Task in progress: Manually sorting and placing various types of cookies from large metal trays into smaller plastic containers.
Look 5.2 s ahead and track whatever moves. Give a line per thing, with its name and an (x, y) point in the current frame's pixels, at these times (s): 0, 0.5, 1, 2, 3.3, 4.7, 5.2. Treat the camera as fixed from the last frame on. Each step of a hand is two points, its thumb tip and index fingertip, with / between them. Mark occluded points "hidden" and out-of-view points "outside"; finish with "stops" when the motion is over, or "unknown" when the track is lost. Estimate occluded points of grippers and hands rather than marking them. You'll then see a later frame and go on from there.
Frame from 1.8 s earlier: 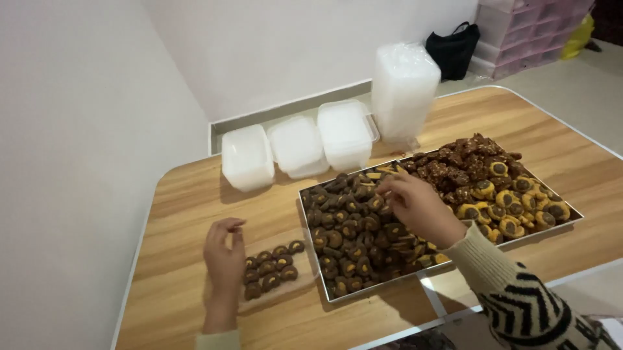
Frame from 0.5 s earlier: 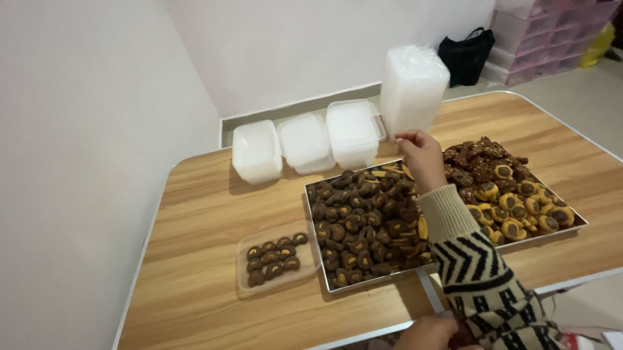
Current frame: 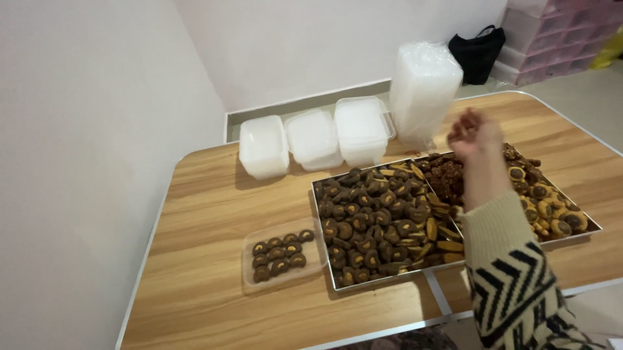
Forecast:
right hand: (473, 110)/(471, 112) (431, 147)/(431, 153) (317, 347)/(316, 333) (368, 257)/(357, 245) (334, 245)/(324, 235) (313, 252)/(312, 250) (341, 238)/(345, 226)

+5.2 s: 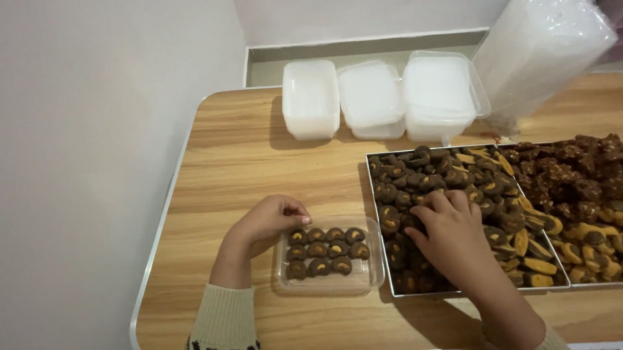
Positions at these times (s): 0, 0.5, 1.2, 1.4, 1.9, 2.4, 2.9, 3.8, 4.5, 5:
round chocolate cookie with nut: hidden hidden hidden hidden hidden hidden hidden (337, 257) (300, 274) (299, 276)
right hand: (412, 231)/(415, 216) (421, 237)/(419, 224) (364, 273)/(359, 272) (366, 266)/(354, 255) (366, 268)/(368, 264) (406, 233)/(401, 217) (397, 245)/(407, 235) (345, 259)/(337, 250) (311, 278)/(303, 274) (307, 279)/(305, 274)

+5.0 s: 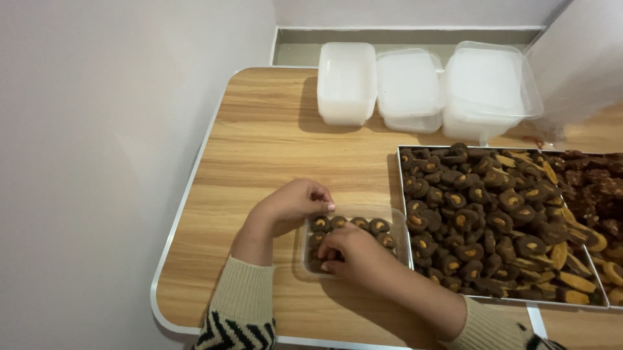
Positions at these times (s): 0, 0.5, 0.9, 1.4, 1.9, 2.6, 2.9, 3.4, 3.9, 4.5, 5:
round chocolate cookie with nut: hidden hidden hidden (406, 233) (340, 264) (339, 265) (334, 262) (337, 265) stops
right hand: (325, 268)/(324, 262) (425, 206)/(420, 198) (415, 229)/(409, 217) (399, 243)/(393, 233) (347, 268)/(338, 261) (343, 270)/(345, 263) (328, 270)/(332, 258) (320, 259)/(324, 255) (350, 235)/(354, 231) (428, 240)/(425, 227) (413, 254)/(424, 242)

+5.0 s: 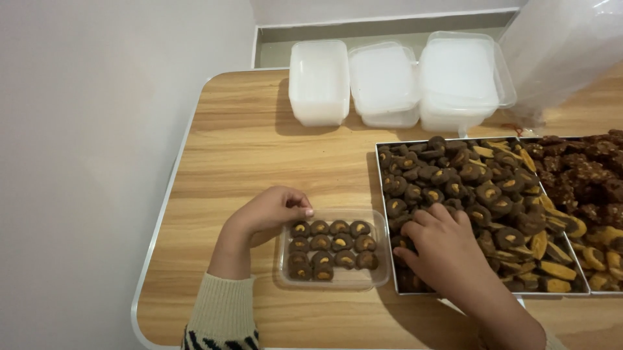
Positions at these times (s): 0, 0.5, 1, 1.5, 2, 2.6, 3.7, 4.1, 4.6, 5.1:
left hand: (315, 213)/(310, 222) (313, 214)/(309, 221) (315, 214)/(310, 221) (315, 215)/(310, 222) (315, 214)/(310, 222) (315, 212)/(309, 218) (298, 190)/(287, 203) (296, 188)/(286, 201) (297, 188)/(286, 204) (299, 187)/(282, 198)
right hand: (397, 252)/(408, 239) (401, 258)/(404, 250) (364, 272)/(353, 262) (357, 277)/(347, 271) (348, 267)/(346, 266) (491, 185)/(488, 181) (540, 176)/(521, 168) (547, 175)/(525, 167) (548, 172)/(531, 163) (522, 172)/(520, 166)

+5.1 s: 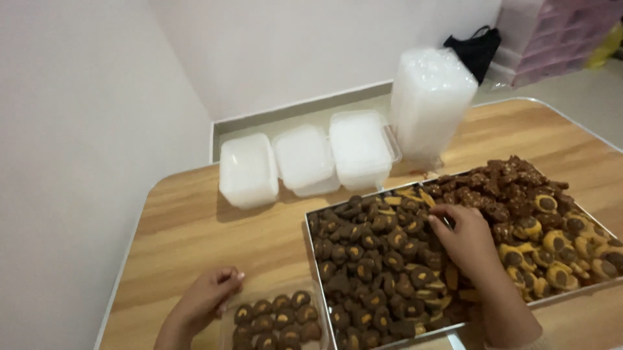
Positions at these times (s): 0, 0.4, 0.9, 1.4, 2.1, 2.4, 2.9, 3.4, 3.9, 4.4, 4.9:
right hand: (431, 218)/(432, 213) (431, 222)/(430, 214) (432, 224)/(429, 213) (443, 214)/(436, 197) (434, 216)/(431, 199) (433, 215)/(427, 203) (424, 221)/(419, 211) stops

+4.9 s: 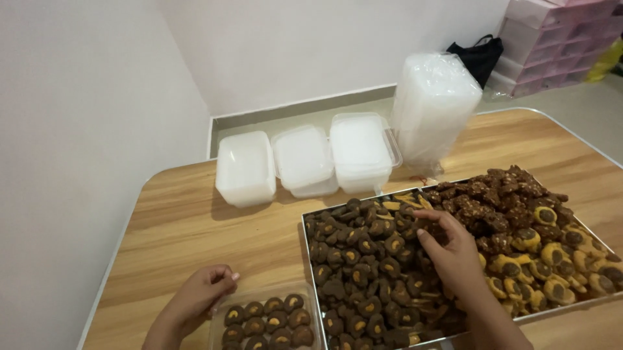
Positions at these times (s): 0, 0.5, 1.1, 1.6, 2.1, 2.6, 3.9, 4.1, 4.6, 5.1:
round chocolate cookie with nut: hidden hidden hidden hidden hidden (321, 294) outside stops
right hand: (420, 230)/(413, 217) (418, 230)/(412, 217) (419, 231)/(413, 218) (419, 232)/(413, 217) (411, 235)/(407, 216) (333, 284)/(319, 267) outside outside (300, 347)/outside (398, 233)/(396, 225)

